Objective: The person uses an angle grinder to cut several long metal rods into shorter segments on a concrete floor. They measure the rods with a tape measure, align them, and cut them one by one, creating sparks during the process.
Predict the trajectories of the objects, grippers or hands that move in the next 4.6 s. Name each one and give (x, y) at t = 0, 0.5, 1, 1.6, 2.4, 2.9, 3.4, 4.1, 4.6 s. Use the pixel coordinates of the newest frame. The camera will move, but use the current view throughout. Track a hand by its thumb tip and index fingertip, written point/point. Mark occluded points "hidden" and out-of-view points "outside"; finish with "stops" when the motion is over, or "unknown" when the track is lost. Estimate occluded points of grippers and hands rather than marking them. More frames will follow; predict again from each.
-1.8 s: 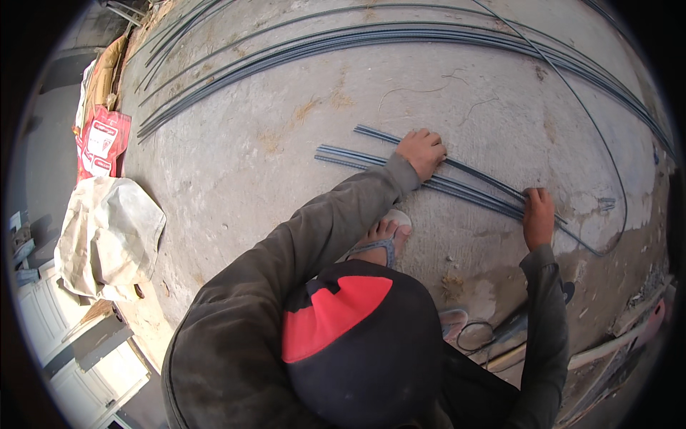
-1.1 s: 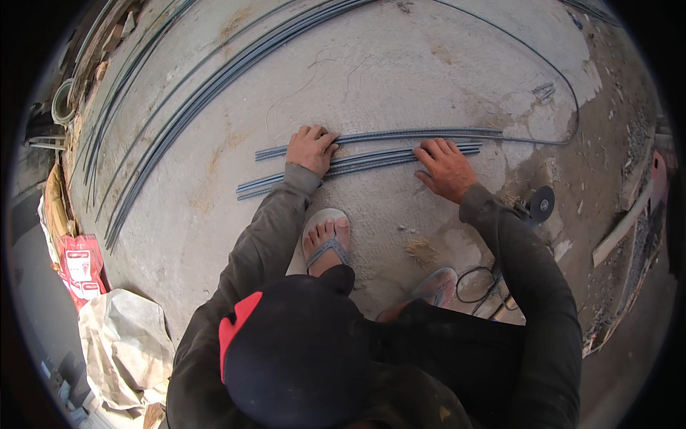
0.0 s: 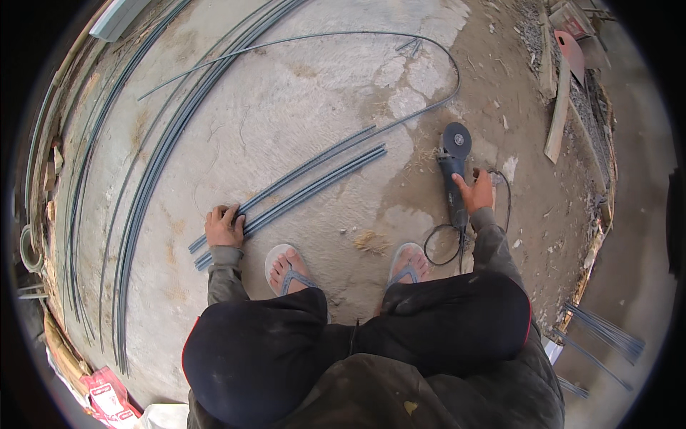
blue angle grinder: (454, 177) (455, 177) (558, 194) (495, 171) (488, 156) (480, 146) (437, 150) (428, 147) (426, 138)
long U-bent steel rod: (458, 70) (454, 65) (454, 65) (454, 65) (454, 65) (454, 65) (445, 58) (440, 55) (435, 52)
left hand: (241, 219)/(236, 204) (298, 144)/(298, 114) (506, 247)/(497, 190) (499, 196)/(484, 209) (496, 182)/(492, 198) (490, 178)/(481, 180) (343, 153)/(337, 143) (342, 153)/(338, 156) (341, 153)/(339, 155)
right hand: (456, 175)/(473, 170) (445, 187)/(460, 186) (553, 190)/(553, 193) (525, 173)/(493, 158) (511, 149)/(482, 153) (489, 137)/(471, 151) (431, 161)/(434, 153) (420, 157)/(423, 149) (418, 146)/(421, 143)

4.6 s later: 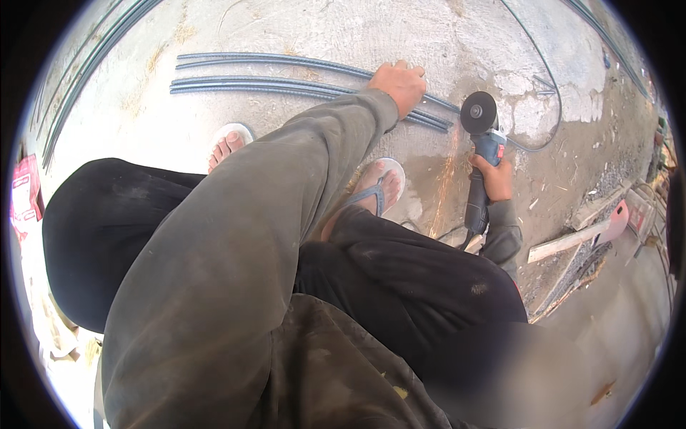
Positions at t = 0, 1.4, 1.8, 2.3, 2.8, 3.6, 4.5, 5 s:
blue angle grinder: (485, 159) (484, 160) (484, 162) (485, 159) (485, 159) (484, 159) (475, 216) (489, 226)
long U-bent steel rod: (560, 118) (560, 114) (560, 117) (560, 116) (560, 116) (560, 116) (560, 138) (564, 154)
left hand: (411, 95)/(407, 95) (408, 92)/(409, 92) (409, 93)/(411, 93) (410, 92)/(412, 92) (409, 92)/(409, 92) (409, 91)/(408, 92) (402, 94)/(407, 83) (419, 90)/(413, 81)
right hand: (475, 158)/(477, 158) (475, 157)/(477, 157) (475, 162)/(478, 164) (475, 160)/(477, 161) (475, 158)/(477, 161) (475, 159)/(477, 161) (461, 216)/(466, 214) (509, 240)/(494, 209)

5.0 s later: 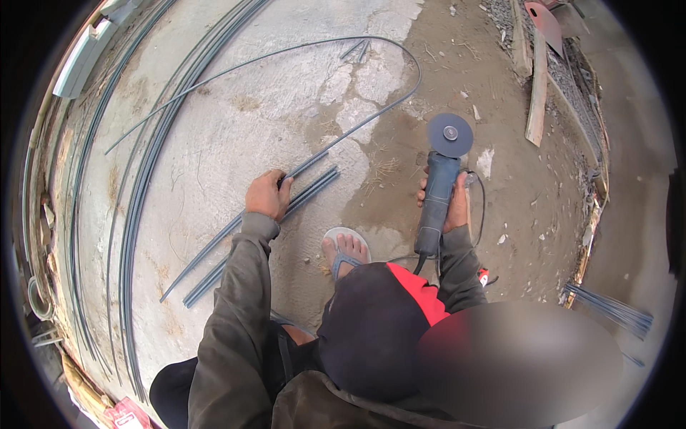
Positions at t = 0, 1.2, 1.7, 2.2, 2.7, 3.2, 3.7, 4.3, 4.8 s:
blue angle grinder: (441, 184) (439, 187) (438, 188) (441, 182) (480, 185) (487, 176) (443, 170) (400, 146) (406, 153)
long U-bent steel rod: (417, 64) (417, 67) (401, 55) (409, 50) (394, 17) (267, 31) (280, 43) (272, 55) (272, 55)
short straight steel rod: (238, 219) (242, 202) (200, 113) (224, 122) (127, 106) (120, 214) (221, 256) (220, 253) (220, 259)
left hand: (289, 180)/(283, 177) (252, 202)/(252, 191) (215, 104)/(216, 103) (233, 113)/(230, 116) (163, 82)/(153, 87) (142, 174)/(129, 181) (235, 230)/(229, 235) (226, 227)/(227, 232) (226, 233)/(226, 237)
right hand: (466, 173)/(429, 170) (457, 178)/(430, 177) (451, 177)/(427, 176) (454, 171)/(432, 169) (503, 183)/(471, 167) (502, 177)/(476, 162) (456, 166)/(435, 162) (406, 141)/(389, 144) (409, 147)/(397, 150)

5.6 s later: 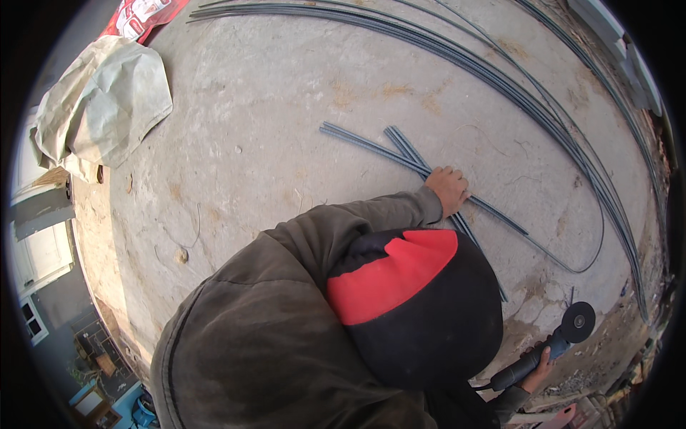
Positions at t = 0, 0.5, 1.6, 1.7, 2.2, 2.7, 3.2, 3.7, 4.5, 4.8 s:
blue angle grinder: (546, 351) (567, 316) (529, 287) (527, 285) (531, 284) (534, 283) (532, 281) (531, 280) (527, 287) (529, 288)
long U-bent steel rod: (593, 264) (599, 248) (597, 261) (597, 259) (590, 257) (591, 256) (598, 256) (598, 256) (597, 260) (595, 262)
short straight steel rod: (434, 176) (434, 174) (449, 181) (448, 181) (433, 175) (436, 177) (450, 182) (448, 182) (451, 176) (465, 158)
left hand: (467, 197)/(462, 188) (465, 195)/(460, 187) (464, 195)/(459, 188) (463, 196)/(459, 188) (466, 199)/(461, 189) (466, 199)/(461, 191) (464, 197)/(461, 190) (464, 198)/(460, 189) (465, 188)/(462, 176) (472, 210)/(476, 198)
right hand: (549, 347)/(549, 339) (568, 312)/(566, 312) (523, 288)/(526, 285) (522, 285)/(526, 281) (527, 283)/(527, 283) (531, 283)/(531, 285) (527, 281)/(529, 278) (523, 281)/(527, 278) (520, 289)/(524, 285) (521, 291)/(524, 287)

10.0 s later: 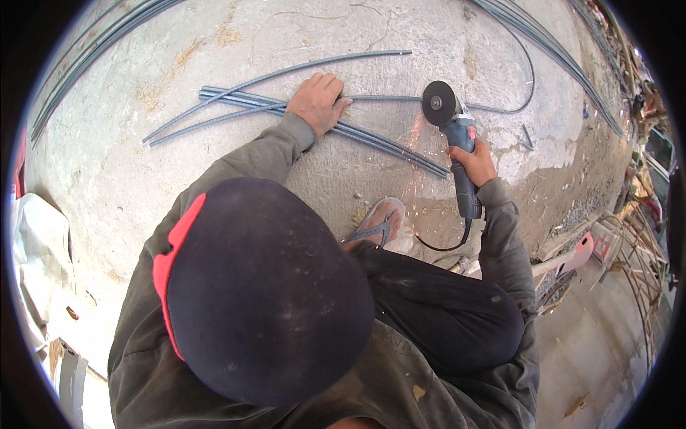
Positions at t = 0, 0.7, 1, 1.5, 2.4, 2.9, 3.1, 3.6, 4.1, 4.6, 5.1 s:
blue angle grinder: (461, 143) (460, 144) (460, 147) (510, 196) (463, 237) (456, 237) (457, 236) (452, 247) stops
long U-bent steel rod: (533, 88) (533, 92) (536, 96) (545, 103) (573, 139) (571, 145) (571, 152) (600, 200) (670, 218) (610, 203) (580, 67)
left hand: (349, 102)/(338, 92) (350, 101)/(340, 91) (350, 101)/(338, 92) (346, 103)/(336, 94) (367, 51)/(332, 41) (361, 40)/(308, 37) (351, 38)/(308, 34) outside unknown
right hand: (450, 150)/(455, 144) (450, 151)/(454, 146) (450, 152)/(455, 146) (528, 205)/(498, 187) (459, 229)/(455, 228) (447, 231)/(448, 242) (445, 231)/(447, 242) (557, 186)/(595, 176) unknown

